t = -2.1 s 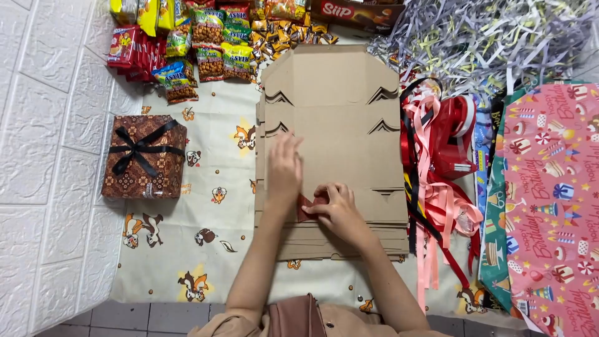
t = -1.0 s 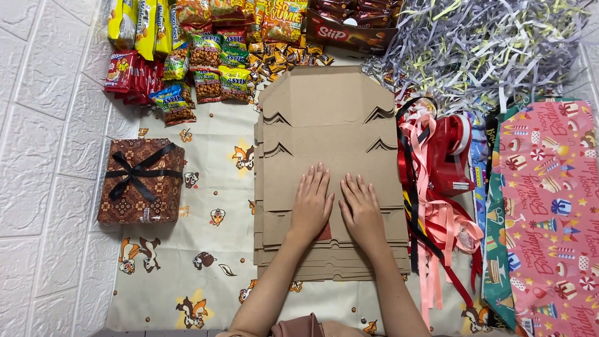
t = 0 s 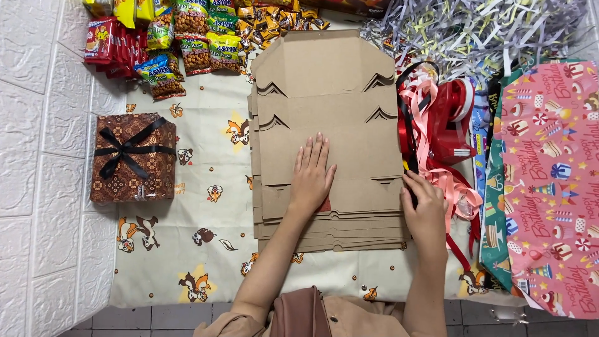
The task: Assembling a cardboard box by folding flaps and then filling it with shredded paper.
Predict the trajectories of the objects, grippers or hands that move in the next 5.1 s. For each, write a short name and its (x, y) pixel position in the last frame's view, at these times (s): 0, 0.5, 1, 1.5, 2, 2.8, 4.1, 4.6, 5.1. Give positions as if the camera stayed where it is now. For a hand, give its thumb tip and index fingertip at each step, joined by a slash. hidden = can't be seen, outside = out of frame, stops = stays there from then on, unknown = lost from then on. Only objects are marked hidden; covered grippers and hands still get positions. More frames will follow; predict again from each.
left hand: (336, 166)/(327, 141) (337, 166)/(329, 141) (336, 166)/(330, 142) (349, 188)/(358, 165) (350, 187)/(358, 164) (345, 188)/(354, 160) (302, 165)/(302, 147) (292, 156)/(267, 141) (300, 156)/(288, 136)
right hand: (403, 189)/(402, 178) (388, 195)/(399, 178) (329, 216)/(344, 186) (364, 191)/(359, 183) (382, 182)/(398, 156) (337, 195)/(346, 169) (332, 149)/(348, 128) stops

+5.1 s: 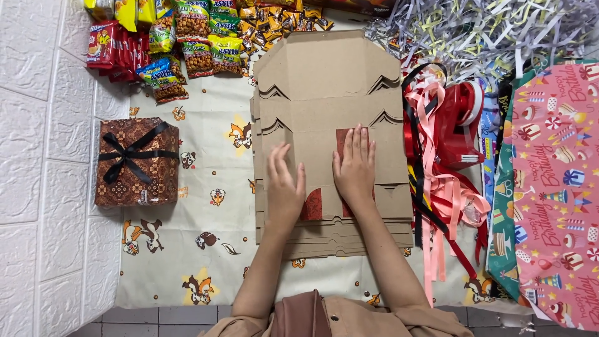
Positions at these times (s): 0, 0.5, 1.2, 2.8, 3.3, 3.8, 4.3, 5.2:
left hand: (300, 163)/(288, 142) (325, 150)/(315, 131) (348, 165)/(348, 138) (348, 164)/(347, 138) (348, 165)/(347, 138) (346, 166)/(342, 137) stops
right hand: (334, 153)/(350, 131) (335, 152)/(349, 131) (360, 152)/(354, 132) (383, 113)/(387, 99) (374, 118)/(372, 106) (343, 128)/(351, 106) stops

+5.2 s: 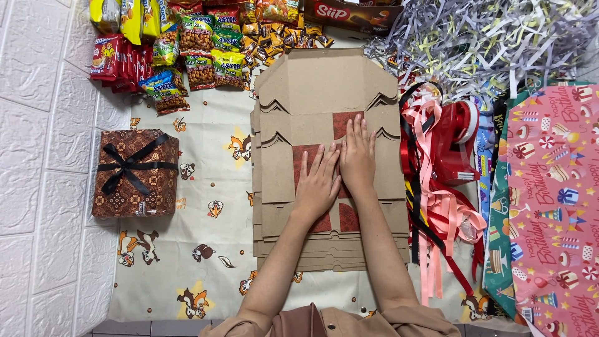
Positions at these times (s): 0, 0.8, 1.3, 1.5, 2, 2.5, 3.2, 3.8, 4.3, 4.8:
brown and red cardboard box blank: (329, 152) (329, 151) (329, 151) (328, 152) (329, 152) (328, 151) (328, 159) (327, 171) stops
left hand: (340, 178)/(339, 152) (331, 169)/(325, 149) (318, 162)/(295, 142) (319, 163)/(299, 141) (319, 162)/(302, 142) (316, 152)/(302, 131) (337, 152)/(340, 130) (339, 166)/(343, 145) (339, 167)/(342, 144) (340, 168)/(341, 149)
right hand: (343, 142)/(349, 121) (343, 142)/(349, 121) (343, 142)/(349, 121) (343, 142)/(349, 121) (343, 141)/(349, 120) (343, 140)/(348, 119) (341, 152)/(346, 128) (348, 156)/(353, 135) (358, 127)/(381, 103) (336, 117)/(351, 101)

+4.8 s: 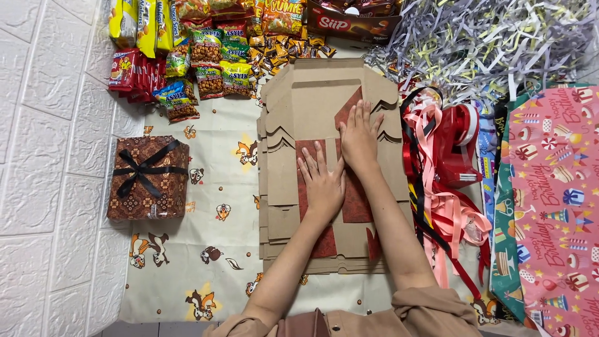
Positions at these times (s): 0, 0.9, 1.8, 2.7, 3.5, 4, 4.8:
left hand: (344, 172)/(345, 153) (325, 166)/(322, 149) (325, 142)/(315, 134) (333, 127)/(312, 107) (332, 128)/(312, 107) (332, 129)/(311, 108) (330, 146)/(323, 126)
right hand: (339, 122)/(354, 107) (338, 136)/(349, 117) stops

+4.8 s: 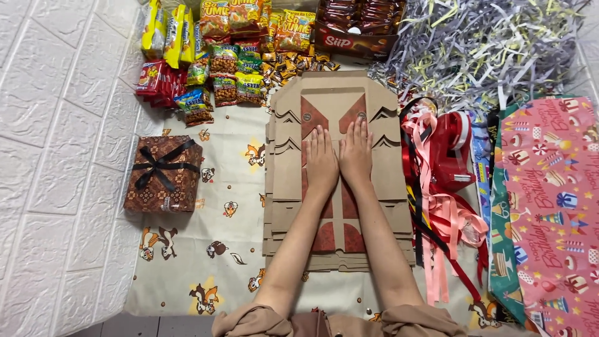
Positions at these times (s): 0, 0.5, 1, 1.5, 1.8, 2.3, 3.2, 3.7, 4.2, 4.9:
right hand: (343, 141)/(351, 123) (342, 148)/(350, 129) (342, 148)/(350, 129) (342, 147)/(350, 128) (343, 147)/(350, 128) (345, 130)/(355, 115) (343, 113)/(333, 97) (324, 109)/(306, 92) (331, 120)/(318, 97) (347, 142)/(350, 119)

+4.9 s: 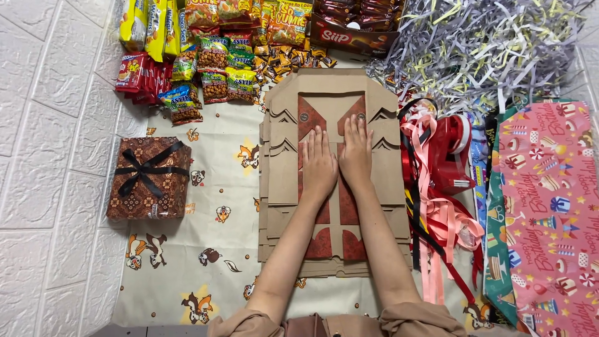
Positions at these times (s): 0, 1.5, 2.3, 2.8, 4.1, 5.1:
brown and red cardboard box blank: (333, 176) (341, 179) (357, 181) (336, 165) stops
left hand: (333, 157)/(326, 132) (316, 156)/(285, 135) (323, 160)/(309, 152) (310, 137)/(300, 126) (335, 158)/(323, 136) (334, 158)/(324, 136)
right hand: (344, 144)/(348, 120) (365, 153)/(378, 131) (409, 149)/(412, 137) (363, 130)/(366, 124) (339, 146)/(348, 126) (338, 156)/(343, 137)

